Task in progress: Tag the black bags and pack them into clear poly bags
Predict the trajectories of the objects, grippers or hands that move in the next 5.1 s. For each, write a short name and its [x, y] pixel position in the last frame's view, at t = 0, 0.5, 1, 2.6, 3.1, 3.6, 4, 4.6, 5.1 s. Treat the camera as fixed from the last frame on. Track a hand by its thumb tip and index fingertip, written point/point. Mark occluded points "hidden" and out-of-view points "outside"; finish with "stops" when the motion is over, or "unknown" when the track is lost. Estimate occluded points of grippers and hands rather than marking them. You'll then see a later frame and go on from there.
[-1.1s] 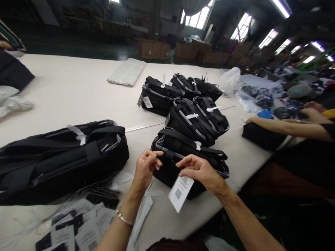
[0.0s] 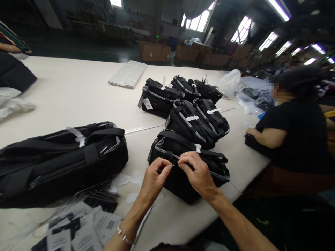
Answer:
black bag with grey trim: [188, 162] [188, 162] [188, 162] [198, 138] [203, 129] stops
black bag with grey trim: [63, 166] [63, 166] [63, 166] [63, 166] [63, 166] [63, 166] [89, 160] [175, 155] [158, 148]
black bag with grey trim: [191, 125] [191, 125] [191, 125] [214, 118] [216, 117] [218, 116] stops
black bag with grey trim: [212, 117] [212, 117] [212, 117] [228, 109] hidden hidden hidden [230, 111] [230, 111]
left hand: [171, 165]/[171, 169] [172, 165]/[172, 170] [172, 168]/[173, 173] [183, 141]/[171, 138] [189, 139]/[181, 133] outside outside/[31, 165] [186, 218]/[177, 182] [205, 168]/[194, 146]

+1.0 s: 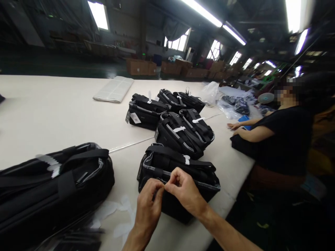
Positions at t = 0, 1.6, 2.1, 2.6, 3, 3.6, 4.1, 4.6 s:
black bag with grey trim: [178, 178] [188, 147] [191, 139] stops
black bag with grey trim: [52, 195] [52, 195] [52, 195] [52, 195] [66, 191] [165, 170] [148, 165] [150, 159]
black bag with grey trim: [177, 136] [201, 126] [202, 125] stops
black bag with grey trim: [198, 126] [211, 117] hidden hidden hidden [212, 119] stops
left hand: [162, 186]/[163, 192] [173, 154]/[162, 151] [179, 150]/[171, 145] outside outside [180, 246]/[169, 202] [196, 180]/[184, 158] outside

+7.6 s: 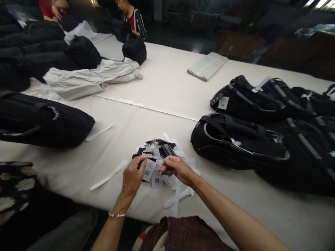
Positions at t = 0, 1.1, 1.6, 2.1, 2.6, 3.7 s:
black and white hang tag: [149, 169] [205, 198] [261, 222] [264, 178] [259, 172] [250, 168]
left hand: [146, 160]/[147, 160] [171, 155]/[174, 150] [222, 171]/[217, 177] [225, 149]/[219, 142] [226, 143]/[222, 145] [224, 144]/[219, 145]
right hand: [165, 160]/[164, 165] [202, 191]/[200, 194] [240, 185]/[236, 186] [259, 162]/[253, 164] [263, 158]/[255, 161] [256, 159]/[250, 163]

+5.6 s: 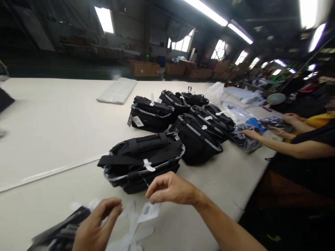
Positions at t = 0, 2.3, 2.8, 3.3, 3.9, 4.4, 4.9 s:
black and white hang tag: [149, 211] [145, 204] [130, 205] [129, 204] hidden hidden hidden
left hand: [121, 208]/[116, 205] [138, 195]/[136, 198] [138, 196]/[141, 196] [138, 196]/[139, 199] [137, 195]/[138, 203] [135, 195]/[138, 202] [137, 195]/[140, 198]
right hand: [148, 203]/[146, 199] [138, 188]/[141, 184] [140, 195]/[140, 191] [138, 197]/[140, 194] [142, 191]/[143, 191] [141, 194]/[146, 190] [141, 192]/[142, 192]

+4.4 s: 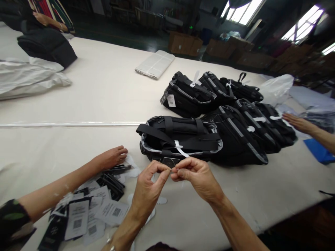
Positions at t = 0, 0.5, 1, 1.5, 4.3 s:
left hand: [168, 169]/[169, 176] [170, 170]/[172, 174] [169, 170]/[170, 173] [165, 172]/[168, 176] [91, 204]/[77, 191]
right hand: [176, 171]/[178, 169] [174, 169]/[173, 169] [171, 170]/[171, 171] [171, 171]/[170, 173] unknown

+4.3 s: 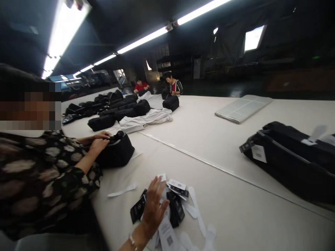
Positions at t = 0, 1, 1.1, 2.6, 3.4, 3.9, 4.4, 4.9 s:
bundle of hang tags: [163, 208] [163, 208] [163, 208] [158, 152] [204, 219] [236, 238] [238, 230] [229, 224]
black and white hang tag: hidden hidden hidden hidden hidden outside [236, 230] [206, 219]
left hand: [167, 200]/[165, 184] [157, 202]/[153, 187] unknown

